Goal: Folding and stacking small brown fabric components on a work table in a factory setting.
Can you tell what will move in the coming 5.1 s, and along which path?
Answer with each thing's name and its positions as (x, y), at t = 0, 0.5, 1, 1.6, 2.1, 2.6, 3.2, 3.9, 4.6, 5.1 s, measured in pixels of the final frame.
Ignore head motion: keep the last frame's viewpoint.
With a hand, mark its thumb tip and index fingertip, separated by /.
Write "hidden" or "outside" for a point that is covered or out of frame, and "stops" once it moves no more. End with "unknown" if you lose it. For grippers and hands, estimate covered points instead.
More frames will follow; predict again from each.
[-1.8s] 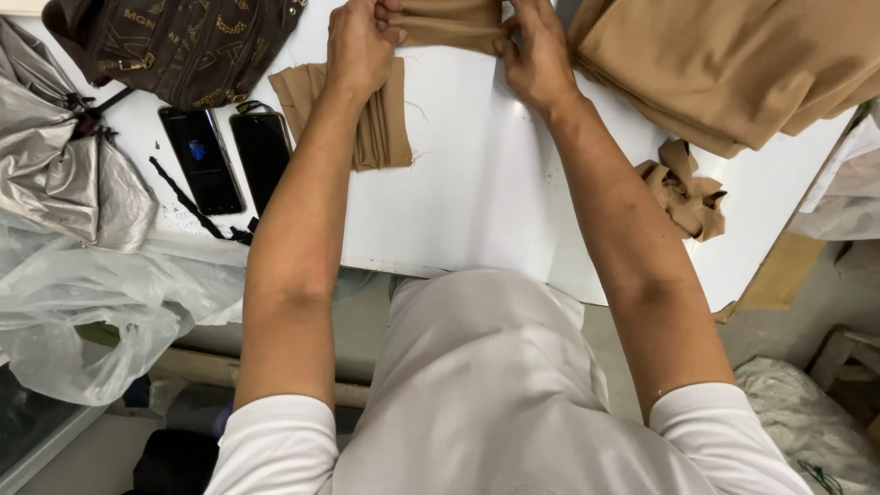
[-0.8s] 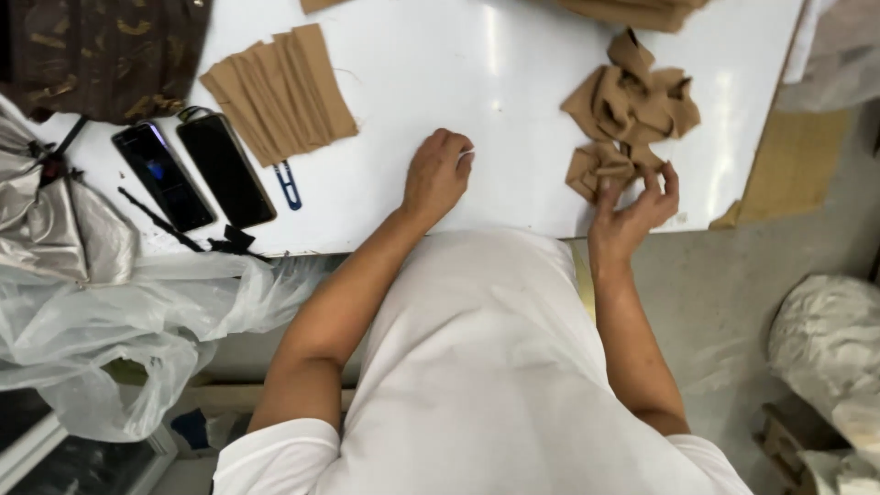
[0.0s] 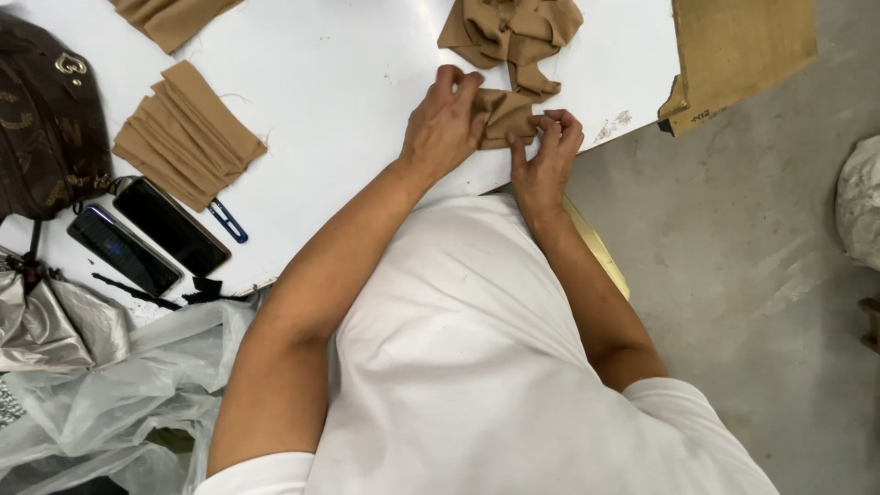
brown fabric cuff: (503, 117) (501, 149) (445, 158) (412, 171) (422, 146) (384, 166) (365, 146) (191, 100) (144, 2) hidden
left hand: (480, 112)/(475, 90) (466, 102)/(446, 133) (415, 93)/(444, 114) (404, 101)/(445, 125) (371, 112)/(381, 140) (354, 113)/(366, 148) (340, 140)/(347, 118) (240, 111)/(217, 96) unknown
right hand: (516, 132)/(533, 120) (548, 131)/(545, 131) (512, 135)/(462, 131) (450, 157)/(437, 139) (530, 112)/(520, 111) (489, 172)/(495, 144) (476, 132)/(457, 61) (313, 68)/(323, 53) outside (501, 96)/(497, 87)

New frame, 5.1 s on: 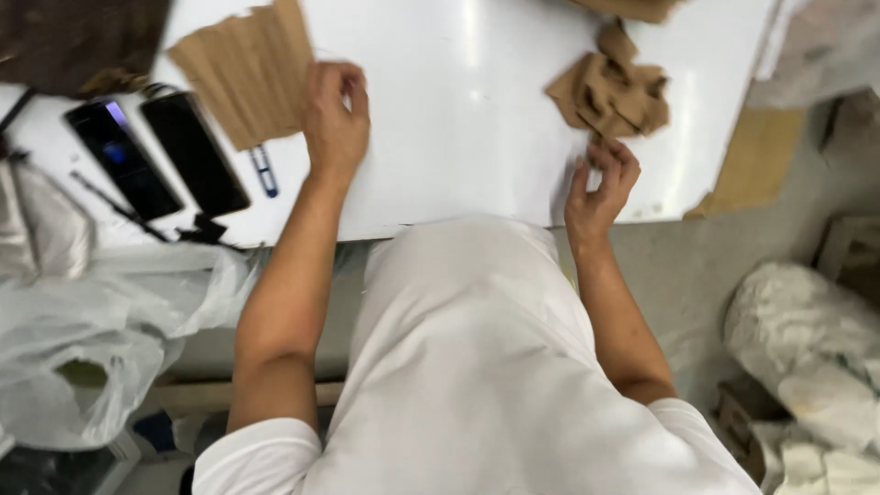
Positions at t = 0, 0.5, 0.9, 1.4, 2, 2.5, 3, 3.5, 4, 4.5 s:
brown fabric cuff: (575, 91) (580, 96) (546, 201) (469, 186) (479, 193) (451, 262) (404, 258) (392, 218) (389, 183) (365, 176)
left hand: (359, 82)/(360, 78) (442, 145)/(440, 138) (518, 218)/(511, 201) (416, 161)/(405, 152) (456, 181)/(456, 170) (428, 241)/(465, 223) (371, 226)/(382, 237) (334, 195)/(334, 208) (327, 159)/(325, 179) (287, 148)/(291, 159)
right hand: (586, 156)/(590, 149) (596, 100)/(625, 93) (576, 177)/(563, 182) (531, 172)/(538, 153) (498, 211)/(500, 203) (497, 266)/(489, 262) (430, 279)/(433, 260) (468, 237)/(460, 170) (458, 216)/(472, 123) (440, 197)/(449, 117)

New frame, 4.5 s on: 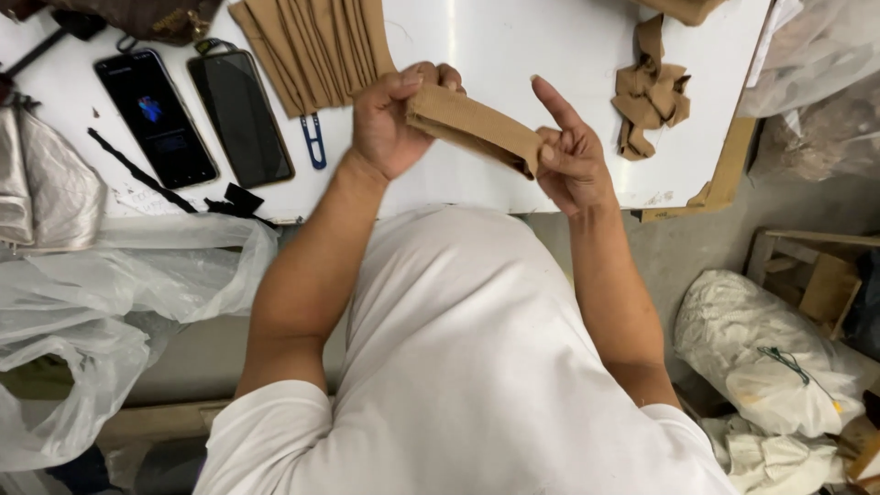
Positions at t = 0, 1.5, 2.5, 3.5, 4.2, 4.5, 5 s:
brown fabric cuff: (634, 142) (634, 142) (596, 143) (571, 179) (634, 200) (645, 204) (636, 189)
crumpled brown fabric piece: (652, 94) (652, 94) (603, 97) (605, 133) (607, 121) stops
right hand: (543, 153)/(542, 84) (524, 30)/outside (597, 132)/(596, 127) (617, 174)/(629, 155) (654, 181)/(637, 189) (692, 189)/(679, 204) (665, 175)/(651, 188)

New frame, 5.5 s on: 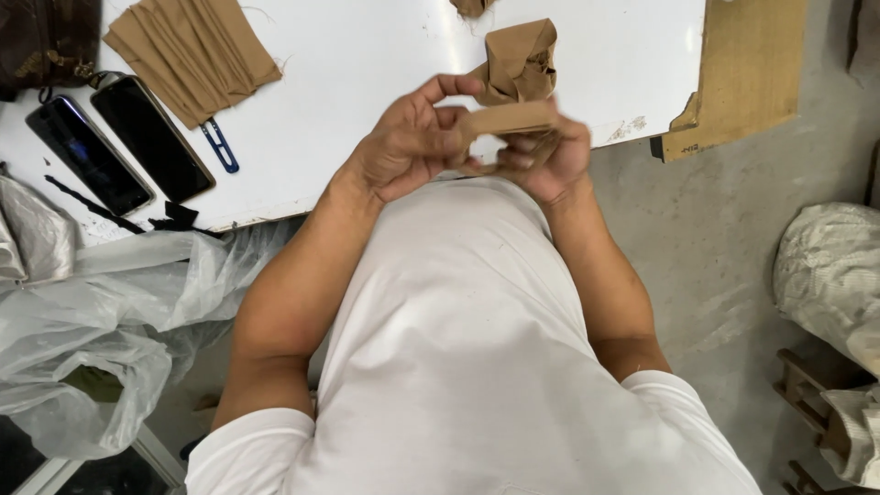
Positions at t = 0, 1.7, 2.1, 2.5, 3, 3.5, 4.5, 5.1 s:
brown fabric cuff: (507, 127) (227, 38) (219, 30) (211, 6) (215, 27) stops
left hand: (462, 138)/(480, 99) (268, 72)/(235, 64) (261, 81)/(238, 77) (266, 48)/(241, 52) (277, 74)/(248, 51) (233, 80)/(234, 71) (230, 18)/outside (160, 48)/(165, 45)

